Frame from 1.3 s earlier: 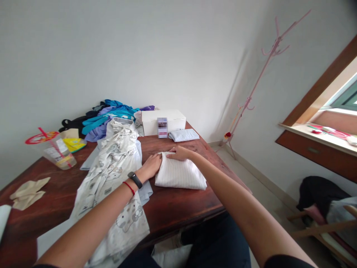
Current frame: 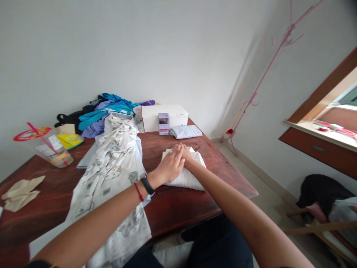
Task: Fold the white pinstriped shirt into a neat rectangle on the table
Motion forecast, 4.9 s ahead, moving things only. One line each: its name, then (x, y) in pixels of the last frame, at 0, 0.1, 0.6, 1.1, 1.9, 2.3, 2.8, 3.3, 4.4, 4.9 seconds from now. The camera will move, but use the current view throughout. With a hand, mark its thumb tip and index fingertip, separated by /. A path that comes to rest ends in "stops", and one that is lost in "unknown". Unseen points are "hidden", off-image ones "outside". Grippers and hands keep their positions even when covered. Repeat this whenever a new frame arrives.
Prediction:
white pinstriped shirt: (183, 169) (182, 168) (182, 168) (182, 169) (180, 170) (180, 170) (181, 170) (182, 170) (188, 170) (192, 172)
left hand: (182, 160)/(183, 146) (185, 164)/(187, 150) (183, 169)/(186, 156) (177, 169)/(179, 157) (176, 169)/(178, 157) (176, 169)/(178, 157) (177, 167)/(176, 157) (166, 157)/(169, 150) (174, 156)/(171, 157) (172, 153)/(171, 155)
right hand: (173, 150)/(173, 150) (178, 151)/(178, 148) (177, 161)/(177, 152) (181, 164)/(184, 155) unknown

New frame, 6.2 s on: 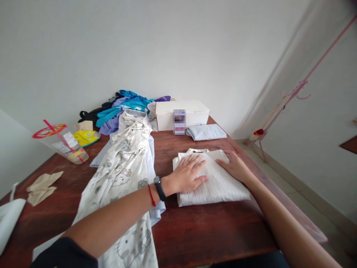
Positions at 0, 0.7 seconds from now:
left hand: (208, 179)/(207, 161) (212, 186)/(210, 164)
right hand: (217, 159)/(221, 153) (205, 190)/(200, 160)

